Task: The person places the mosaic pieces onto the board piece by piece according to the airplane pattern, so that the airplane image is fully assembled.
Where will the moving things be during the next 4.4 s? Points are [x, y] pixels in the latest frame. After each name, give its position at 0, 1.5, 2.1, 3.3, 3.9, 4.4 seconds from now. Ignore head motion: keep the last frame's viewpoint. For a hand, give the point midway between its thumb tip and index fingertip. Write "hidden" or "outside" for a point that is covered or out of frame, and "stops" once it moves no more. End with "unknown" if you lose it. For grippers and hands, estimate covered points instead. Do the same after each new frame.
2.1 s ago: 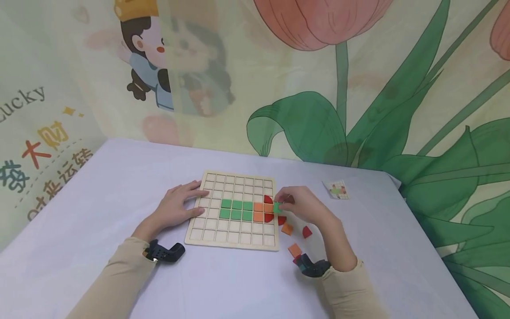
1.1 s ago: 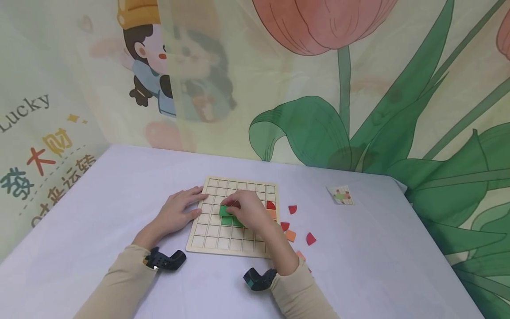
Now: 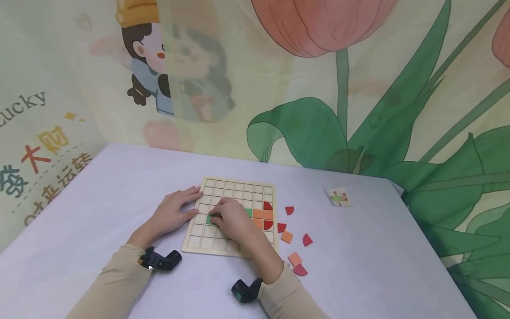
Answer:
red quarter-circle tile: [289, 210] [287, 204] [285, 197] [282, 194] [214, 205] [213, 209]
right hand: [207, 218] [285, 207] [278, 202] [277, 196] [214, 201] [212, 208]

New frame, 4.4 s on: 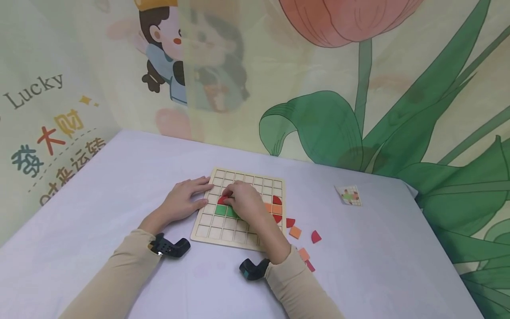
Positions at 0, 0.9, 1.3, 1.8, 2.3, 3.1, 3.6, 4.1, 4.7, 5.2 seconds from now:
red quarter-circle tile: [290, 222] [290, 222] [290, 222] [290, 222] [290, 214] [291, 200] [247, 188] [212, 203] [211, 209] [207, 209]
right hand: [221, 199] [222, 202] [229, 200] [285, 208] [290, 216] [288, 202] [243, 191] [208, 204] [208, 207] [207, 210]

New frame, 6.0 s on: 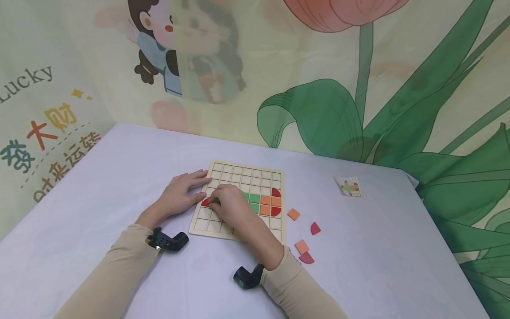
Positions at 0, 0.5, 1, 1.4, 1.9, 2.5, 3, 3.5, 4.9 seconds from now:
orange square tile: [293, 214] [293, 214] [293, 214] [293, 214] [293, 214] [291, 202] [294, 196] [256, 180] [245, 189]
right hand: [206, 205] [205, 205] [239, 194] [295, 204] [288, 211] [288, 203] [289, 197] [255, 179] [244, 188]

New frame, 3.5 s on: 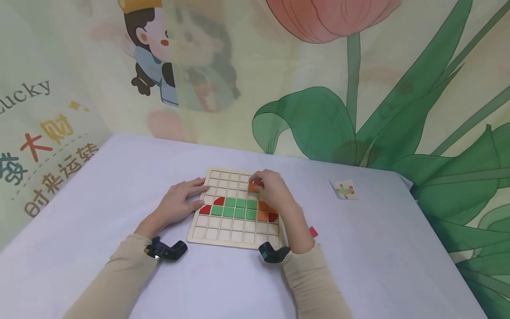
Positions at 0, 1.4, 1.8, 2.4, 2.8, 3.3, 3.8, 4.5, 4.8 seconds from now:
orange square tile: [253, 187] [241, 195] stops
red quarter-circle tile: [313, 232] [313, 232] [313, 232] [313, 232] [313, 232] [301, 220] [295, 205] [280, 188] [253, 184]
right hand: [251, 186] [241, 195] [240, 196] [243, 198] [292, 206] [301, 210] [293, 209] [279, 188] [253, 183]

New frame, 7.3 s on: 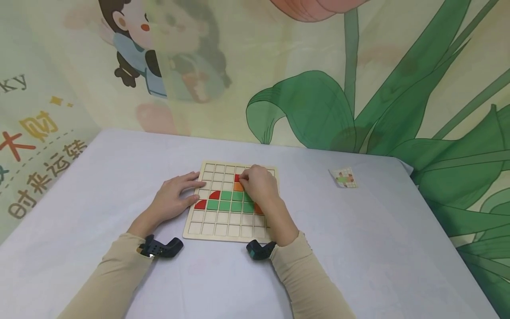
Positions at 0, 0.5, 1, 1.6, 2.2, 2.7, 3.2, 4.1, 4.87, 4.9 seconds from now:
orange square tile: [299, 239] [299, 239] [296, 240] [290, 205] [289, 201] [250, 204] [237, 215] [235, 218] stops
right hand: [239, 181] [269, 194] [292, 244] [289, 207] [290, 199] [251, 202] [235, 214] [231, 219] [238, 181] [238, 181]

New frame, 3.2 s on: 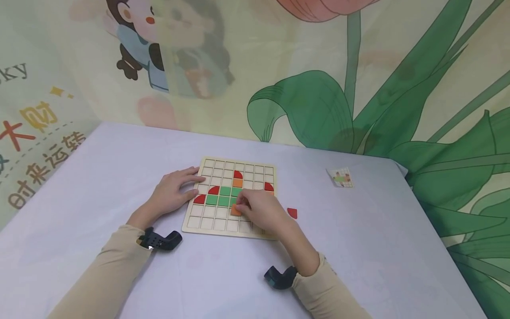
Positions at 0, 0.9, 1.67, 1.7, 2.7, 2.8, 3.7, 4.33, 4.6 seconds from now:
right hand: [234, 209] [230, 214] [237, 177] [237, 177] [236, 175] [236, 175] [238, 170] [234, 176] [234, 175]

